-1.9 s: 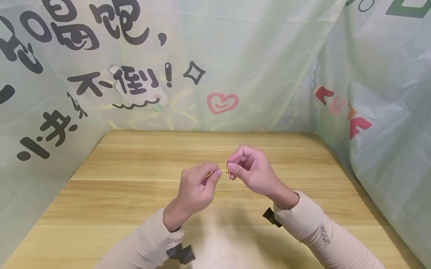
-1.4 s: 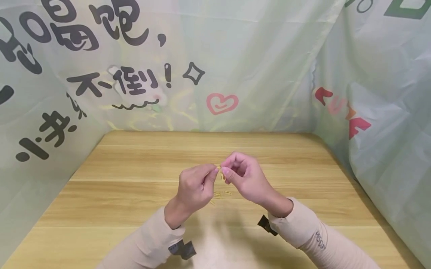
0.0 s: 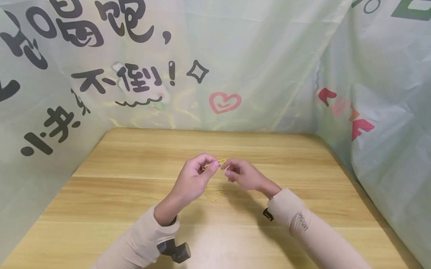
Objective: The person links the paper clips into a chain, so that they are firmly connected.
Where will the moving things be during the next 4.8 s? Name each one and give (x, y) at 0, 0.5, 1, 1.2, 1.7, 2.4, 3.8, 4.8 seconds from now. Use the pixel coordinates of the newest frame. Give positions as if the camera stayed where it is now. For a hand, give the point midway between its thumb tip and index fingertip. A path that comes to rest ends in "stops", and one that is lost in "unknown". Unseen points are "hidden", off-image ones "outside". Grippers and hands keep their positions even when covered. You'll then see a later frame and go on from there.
yellow paper clip: (229, 179) (236, 158) (238, 162) (234, 161) (234, 153) (230, 163) (217, 156) (217, 166)
right hand: (228, 173) (237, 158) (239, 164) (238, 163) (236, 152) (235, 160) (227, 160) (229, 188)

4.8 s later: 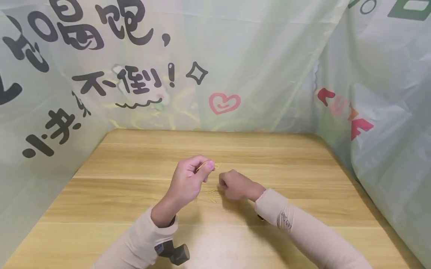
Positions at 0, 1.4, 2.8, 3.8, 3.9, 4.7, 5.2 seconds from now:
yellow paper clip chain: (204, 167) (215, 179) (211, 186) (213, 182) (213, 182) (212, 184) (212, 177)
yellow paper clip: (220, 189) (230, 157) (240, 151) (231, 158) (230, 158) (233, 158) (231, 166)
left hand: (217, 167) (224, 169) stops
right hand: (229, 188) (233, 157) (234, 153) (236, 158) (236, 159) (240, 156) (236, 162)

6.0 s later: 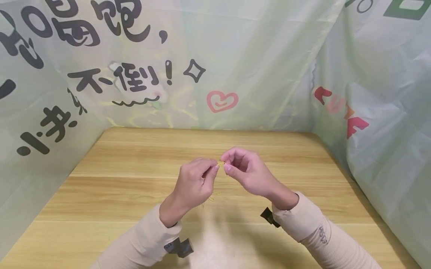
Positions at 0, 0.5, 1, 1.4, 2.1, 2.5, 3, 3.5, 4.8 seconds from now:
yellow paper clip chain: (210, 176) (208, 187) (208, 182) stops
yellow paper clip: (224, 165) (222, 161) (218, 159) (216, 158) (215, 155) (216, 158) hidden hidden hidden
yellow paper clip: hidden hidden hidden (211, 194) (229, 149) (231, 152) (231, 157) (234, 149) (226, 156)
left hand: (221, 169) (223, 171) (221, 167) (218, 166) stops
right hand: (227, 166) (228, 153) (214, 191) (215, 194) (232, 149) (236, 151) (236, 153) (235, 149) (230, 156)

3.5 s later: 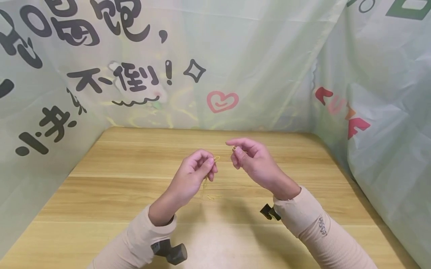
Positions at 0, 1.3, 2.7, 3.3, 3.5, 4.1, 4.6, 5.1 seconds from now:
yellow paper clip chain: (205, 182) (206, 183) (207, 187) (208, 191) (215, 170) (214, 168) (205, 172) (205, 180)
yellow paper clip: (234, 149) (226, 157) (225, 164) (224, 167) (224, 168) (222, 161) (217, 159) (209, 158)
right hand: (235, 150) (230, 157) (230, 163) (230, 165) (229, 166) (228, 161) (223, 156) (216, 197)

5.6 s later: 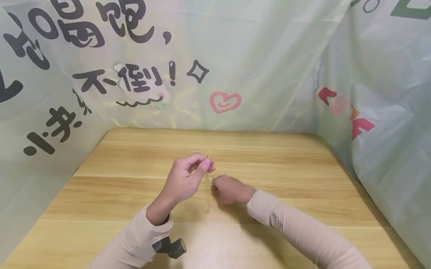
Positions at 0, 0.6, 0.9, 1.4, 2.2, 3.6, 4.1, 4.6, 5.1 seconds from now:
yellow paper clip chain: (207, 181) (203, 183) (204, 186) (204, 189) (205, 182) (208, 171) (202, 175) (201, 180) (200, 180)
yellow paper clip: (207, 158) (213, 158) (215, 160) (216, 161) hidden hidden hidden hidden hidden
yellow paper clip: (214, 190) (229, 158) (232, 158) (232, 160) (232, 157) (228, 162) (211, 161) stops
yellow paper clip: hidden (220, 199) (220, 199) (220, 199) (220, 199) (220, 199) (220, 199) (222, 199) (229, 170)
left hand: (214, 166) (218, 170) (220, 172) (221, 174) (224, 175) (219, 172) (213, 165) (215, 162) (216, 161)
right hand: (221, 193) (229, 160) (233, 161) (237, 164) (237, 156) (235, 156) (224, 202) (228, 203) (231, 168)

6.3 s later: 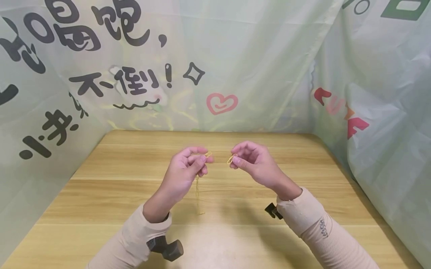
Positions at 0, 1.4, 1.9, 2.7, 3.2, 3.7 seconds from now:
yellow paper clip chain: (198, 183) (203, 195) (204, 197) (200, 200) stops
yellow paper clip: (231, 159) (225, 164) (225, 165) (223, 168) (220, 168) (220, 164)
left hand: (211, 157) (220, 169) (220, 170) stops
right hand: (235, 159) (232, 162) (231, 161) (229, 163) stops

